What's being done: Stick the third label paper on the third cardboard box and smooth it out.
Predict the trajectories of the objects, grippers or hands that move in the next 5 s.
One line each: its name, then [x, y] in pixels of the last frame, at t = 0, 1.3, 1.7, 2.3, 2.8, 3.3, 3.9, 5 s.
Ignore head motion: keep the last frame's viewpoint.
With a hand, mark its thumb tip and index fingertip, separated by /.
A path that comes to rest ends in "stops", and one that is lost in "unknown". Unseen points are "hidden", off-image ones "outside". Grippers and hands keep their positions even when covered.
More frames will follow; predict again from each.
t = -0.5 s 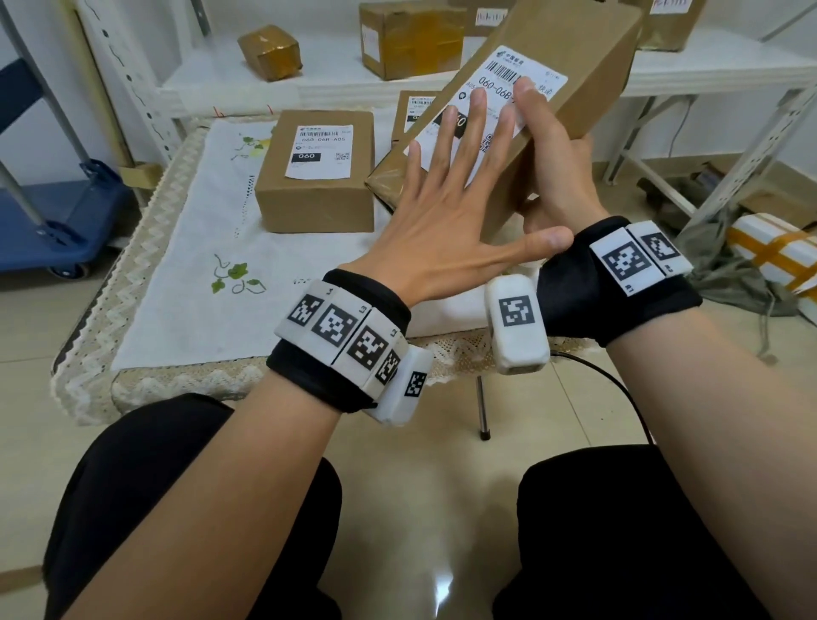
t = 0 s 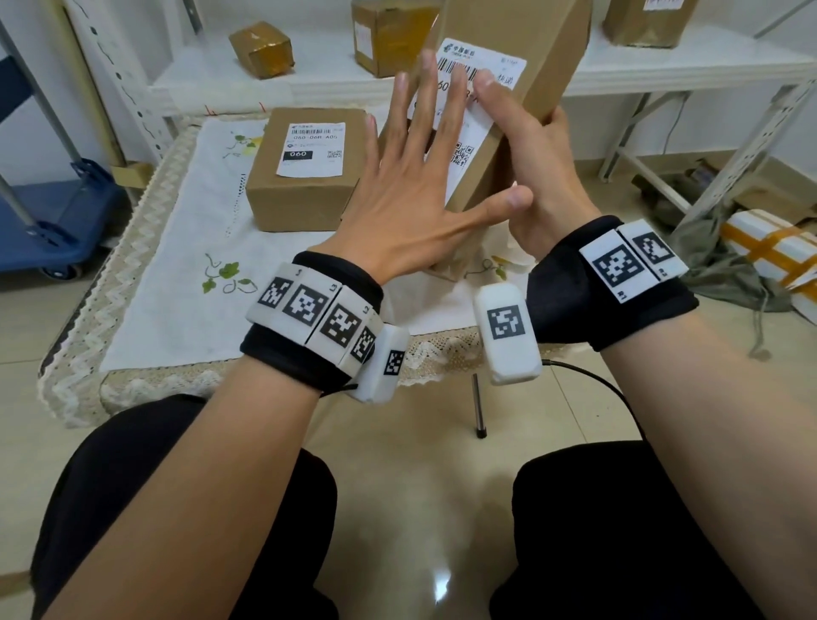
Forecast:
long cardboard box with white shipping label: [483, 115] [494, 113] [458, 133] [499, 108] [482, 105] [450, 98] [410, 82] [444, 82]
left hand: [524, 192]/[457, 74] [534, 224]/[480, 95] [522, 178]/[457, 55] [504, 209]/[443, 95] [434, 134]/[439, 151] [437, 114]/[430, 146] [406, 89]/[382, 110] [367, 55]/[420, 97]
right hand: [468, 72]/[509, 101] [520, 55]/[523, 92] [463, 70]/[478, 98] [528, 42]/[522, 81] [533, 41]/[504, 82] [432, 98]/[478, 15] [469, 80]/[521, 11] [474, 83]/[505, 94]

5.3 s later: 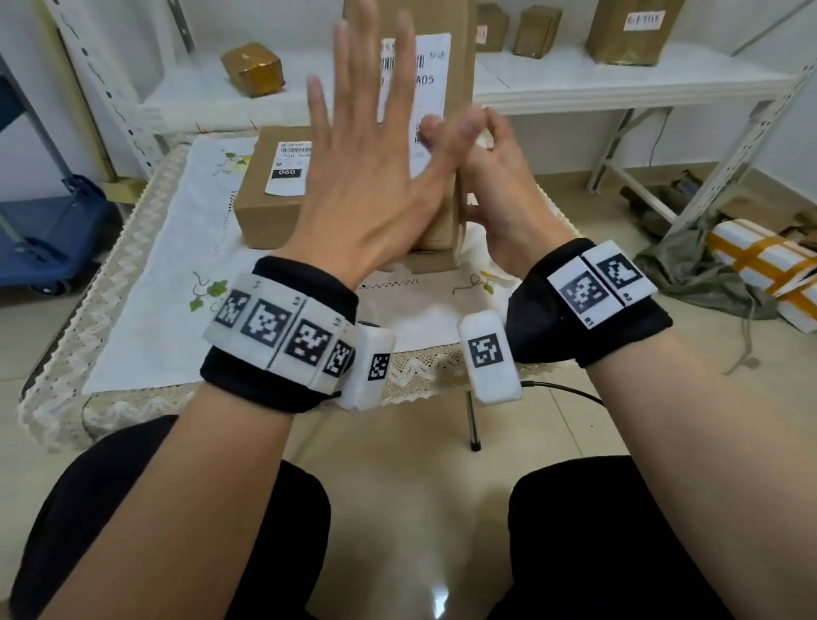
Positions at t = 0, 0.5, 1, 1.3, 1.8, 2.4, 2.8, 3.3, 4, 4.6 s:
long cardboard box with white shipping label: [408, 115] [419, 127] [386, 160] [387, 167] [387, 175] [389, 168] [388, 142] [380, 152] [336, 84] [144, 120]
left hand: [465, 118]/[395, 23] [402, 145]/[336, 79] [408, 128]/[351, 41] [367, 101]/[292, 30] [339, 124]/[279, 63] [333, 119]/[262, 91] [360, 103]/[370, 128] [356, 103]/[366, 138] [321, 112]/[329, 131] [113, 124]/[145, 130]
right hand: [421, 115]/[483, 115] [441, 129]/[458, 128] [413, 153]/[425, 138] [409, 161]/[413, 155] [413, 169]/[417, 158] [419, 166]/[419, 168] [417, 121]/[456, 58] [432, 150]/[468, 91] [401, 112]/[376, 135] [348, 158]/[348, 167]

